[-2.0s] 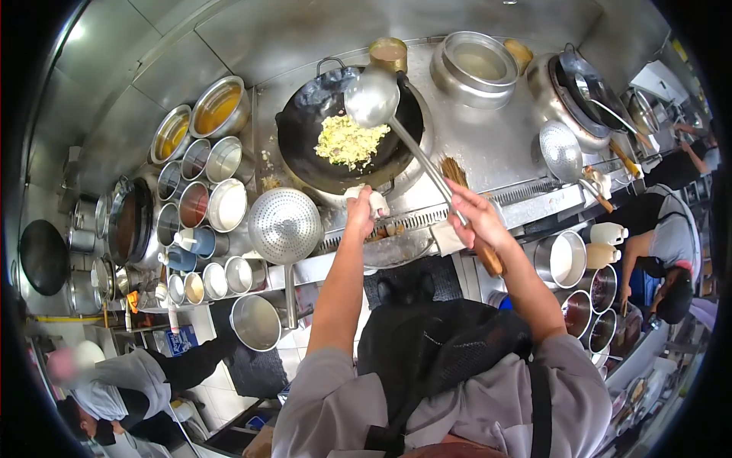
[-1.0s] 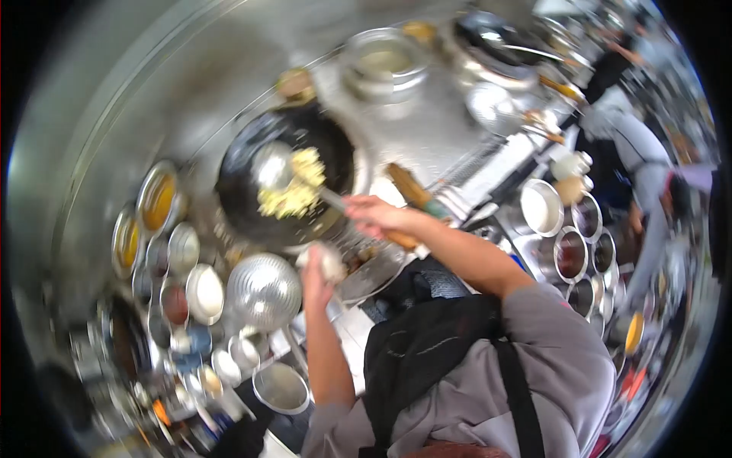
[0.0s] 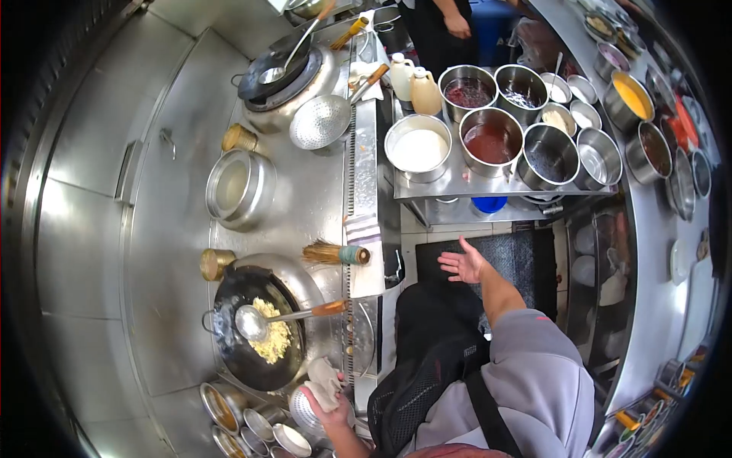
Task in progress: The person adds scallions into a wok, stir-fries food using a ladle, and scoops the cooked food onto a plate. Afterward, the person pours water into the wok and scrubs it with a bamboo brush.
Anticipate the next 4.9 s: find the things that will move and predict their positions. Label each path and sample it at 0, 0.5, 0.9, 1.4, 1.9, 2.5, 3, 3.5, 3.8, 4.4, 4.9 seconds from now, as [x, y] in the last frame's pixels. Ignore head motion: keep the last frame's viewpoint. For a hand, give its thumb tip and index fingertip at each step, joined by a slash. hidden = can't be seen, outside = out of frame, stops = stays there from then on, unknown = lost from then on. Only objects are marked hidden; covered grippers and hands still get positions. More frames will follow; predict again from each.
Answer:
black wok: [257, 329] [257, 329] [257, 329] [258, 330] [260, 330] [259, 332] [259, 332] [258, 331] [285, 344] [274, 332] [276, 334]
steel ladle with wooden handle: [291, 316] [291, 316] [291, 316] [280, 322] [244, 289] [267, 289] [258, 286] [269, 280] [311, 289] [286, 300] [273, 297]
white folded cloth: [324, 384] [326, 372] [309, 339] [303, 348] [305, 347] [301, 350] [303, 348] [304, 347] [327, 361] [318, 338] [337, 343]
left hand: [297, 388]/[319, 367] [305, 378]/[316, 360] [292, 354]/[299, 337] [294, 347]/[294, 342] [297, 344]/[297, 339] [292, 347]/[293, 341] [294, 344]/[295, 340] [293, 344]/[295, 341] [308, 360]/[307, 354] [317, 339]/[315, 337] [327, 341]/[322, 340]
right hand: [461, 235]/[440, 257] [429, 267]/[434, 264] [296, 295]/[286, 273] [287, 322]/[300, 323] [247, 298]/[243, 288] [266, 263]/[249, 277] [268, 294]/[256, 288] [296, 277]/[278, 273] [292, 258]/[290, 259] [291, 278]/[279, 281] [276, 281]/[270, 282]

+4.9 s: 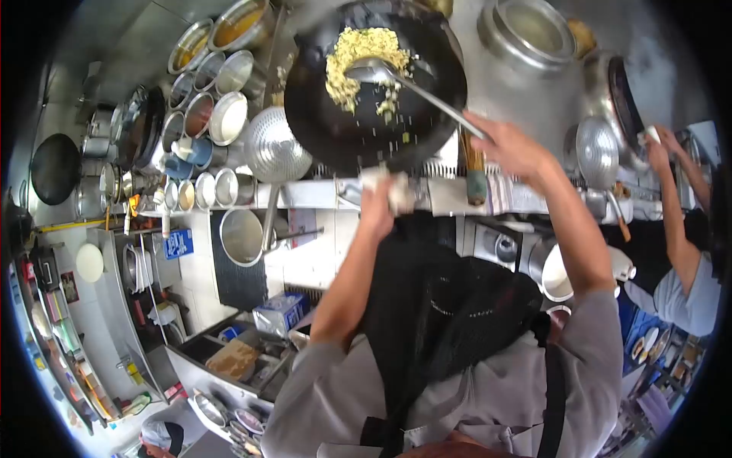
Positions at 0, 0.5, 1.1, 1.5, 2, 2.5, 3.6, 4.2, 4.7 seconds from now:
black wok: [375, 92] [357, 54] [352, 51] [351, 48] [350, 46] [356, 51] [367, 86] [363, 56] [355, 49]
steel ladle with wooden handle: [435, 102] [406, 3] [327, 53] [389, 28] [389, 18] [408, 42] [414, 102] [386, 71] [402, 32]
white folded cloth: [389, 189] [377, 131] [372, 134] [371, 131] [368, 131] [370, 133] [381, 149] [375, 135] [372, 135]
left hand: [390, 178]/[388, 168] [381, 124]/[380, 121] [376, 127]/[376, 128] [373, 122]/[373, 122] [371, 123]/[374, 123] [374, 125]/[370, 122] [385, 150]/[388, 150] [376, 129]/[370, 127] [375, 126]/[373, 127]
right hand: [480, 143]/[471, 123] outside [282, 43]/[302, 46] outside/[379, 3] outside outside/[401, 12] [410, 80]/[423, 102] [359, 35]/[371, 52] outside/[406, 3]

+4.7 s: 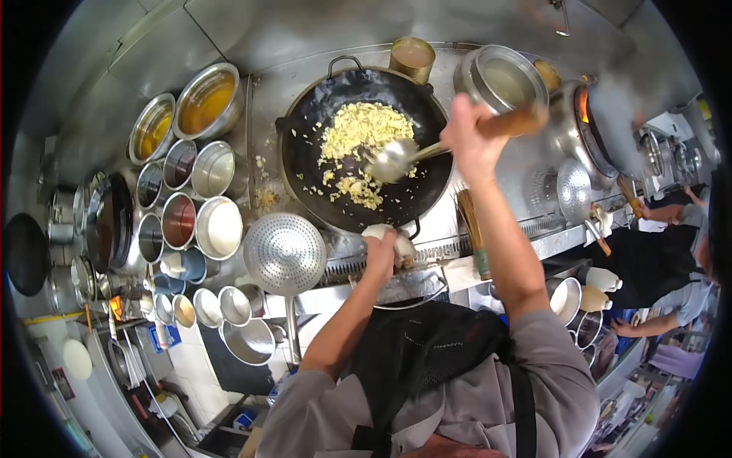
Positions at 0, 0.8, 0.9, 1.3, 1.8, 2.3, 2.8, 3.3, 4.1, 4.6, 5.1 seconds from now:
black wok: [365, 150] [369, 150] [375, 149] [384, 153] [380, 152] [365, 148] [378, 184] [389, 209] [375, 162] [367, 152] [365, 149]
steel ladle with wooden handle: [438, 148] [360, 114] [348, 180] [441, 231] [474, 152] [448, 137] [458, 173] [500, 267] [431, 185] [436, 164] [447, 121]
white folded cloth: [391, 240] [385, 243] [383, 241] [383, 242] [383, 243] [383, 241] [390, 270] [404, 293] [392, 246] [389, 241] [386, 241]
left hand: [395, 233]/[388, 230] [385, 230]/[380, 231] [384, 231]/[384, 231] [387, 234]/[385, 233] [389, 231]/[386, 234] [385, 232]/[382, 226] [389, 257]/[384, 251] [405, 286]/[404, 281] [392, 236]/[387, 232] [393, 233]/[386, 228] [389, 231]/[380, 226]
right hand: [457, 105]/[464, 133] [322, 112]/[334, 113] [307, 197]/[321, 190] [397, 223]/[414, 235] [459, 126]/[461, 137] [457, 86]/[461, 114] [460, 133]/[461, 160] [501, 246]/[499, 268] [425, 164]/[431, 178] [446, 135]/[454, 158] [457, 59]/[456, 85]

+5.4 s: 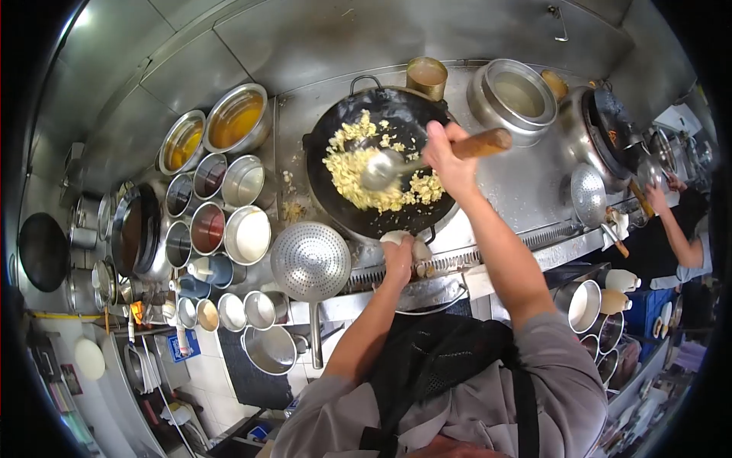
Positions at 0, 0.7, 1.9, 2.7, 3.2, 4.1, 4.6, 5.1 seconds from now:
black wok: [382, 164] [401, 218] [388, 164] [386, 164] [392, 165] [385, 161] [386, 164] [413, 235]
steel ladle with wooden handle: [422, 163] [480, 240] [445, 180] [412, 125] [389, 168] [440, 112] [432, 145] [498, 251]
white folded cloth: [407, 245] [418, 292] [413, 246] [408, 248] [405, 249] [403, 248] [400, 244] [426, 316]
left hand: [410, 237]/[402, 233] [424, 295]/[422, 288] [417, 236]/[413, 232] [409, 239]/[404, 232] [411, 239]/[401, 237] [406, 239]/[398, 232] [404, 237]/[397, 234] [431, 308]/[427, 301]
right hand: [437, 121]/[446, 146] [484, 224]/[490, 243] [455, 159]/[465, 175] [415, 86]/[420, 106] [367, 176]/[374, 169] [445, 68]/[445, 92] [439, 112]/[441, 134] [504, 227]/[509, 243]

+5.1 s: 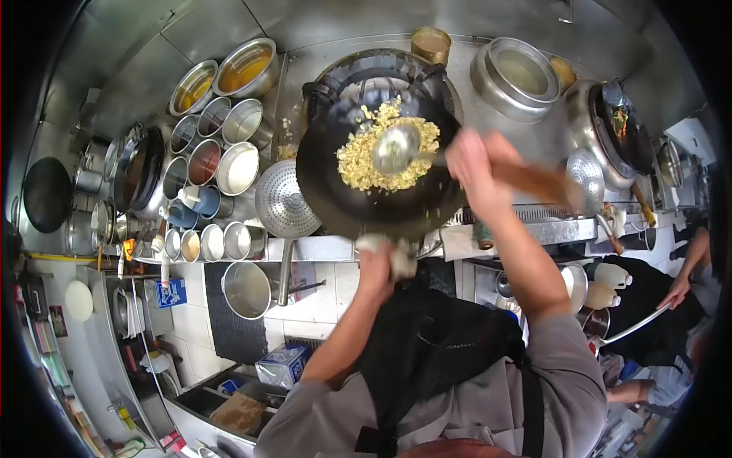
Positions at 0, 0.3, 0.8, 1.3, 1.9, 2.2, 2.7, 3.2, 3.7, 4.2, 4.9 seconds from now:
black wok: [383, 166] [385, 148] [376, 113] [385, 111] [390, 119] [385, 166] [395, 147] [375, 147] [375, 146] [383, 166] [385, 153]
steel ladle with wooden handle: [448, 160] [429, 133] [415, 70] [405, 162] [471, 165] [499, 237] [469, 197] [429, 167] [420, 159] [440, 171] [431, 171]
white folded cloth: [388, 252] [398, 241] [387, 189] [383, 192] [380, 197] [379, 257] [378, 227] [369, 211] [383, 231] [395, 267] [390, 217]
left hand: [393, 244]/[392, 237] [399, 233]/[396, 229] [387, 182]/[382, 183] [383, 177]/[390, 180] [377, 185]/[380, 184] [376, 238]/[376, 232] [379, 215]/[383, 215] [373, 211]/[375, 211] [380, 226]/[381, 222] [398, 257]/[392, 247] [394, 217]/[397, 215]
right hand: [452, 133]/[463, 157] [435, 110]/[443, 131] [418, 60]/[423, 75] [411, 177]/[404, 163] [481, 215]/[475, 185] [536, 258]/[520, 229] [522, 224]/[501, 203] [486, 214]/[469, 187] [474, 201]/[460, 177] [491, 216]/[477, 188] [490, 207]/[473, 184]

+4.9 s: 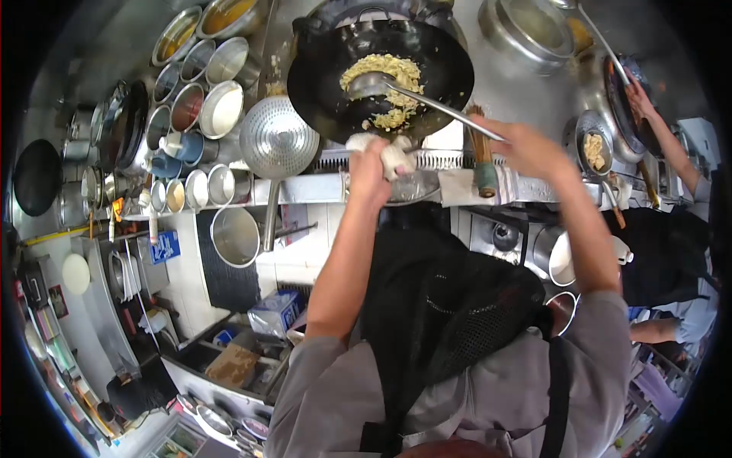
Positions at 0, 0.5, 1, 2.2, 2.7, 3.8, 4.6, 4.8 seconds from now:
black wok: [380, 82] [385, 88] [377, 91] [376, 79] [376, 88] [370, 62] [356, 71] [359, 65]
steel ladle with wooden handle: [432, 104] [442, 99] [434, 79] [441, 102] [435, 100] [412, 111] [444, 116] [431, 102]
white folded cloth: [383, 153] [393, 182] [386, 199] [381, 140] [384, 193] [359, 175] [338, 189] [333, 182]
left hand: [387, 153]/[391, 152] [391, 175]/[391, 171] [392, 179]/[386, 169] [384, 138]/[386, 139] [391, 177]/[387, 168] [365, 172]/[348, 151] [343, 184]/[332, 169] [340, 178]/[326, 159]
right hand: [498, 151]/[479, 123] [496, 154]/[481, 125] [486, 142]/[479, 109] [506, 150]/[492, 122] [495, 158]/[480, 126] [430, 144]/[424, 127] [475, 137]/[474, 148] [467, 124]/[473, 142]

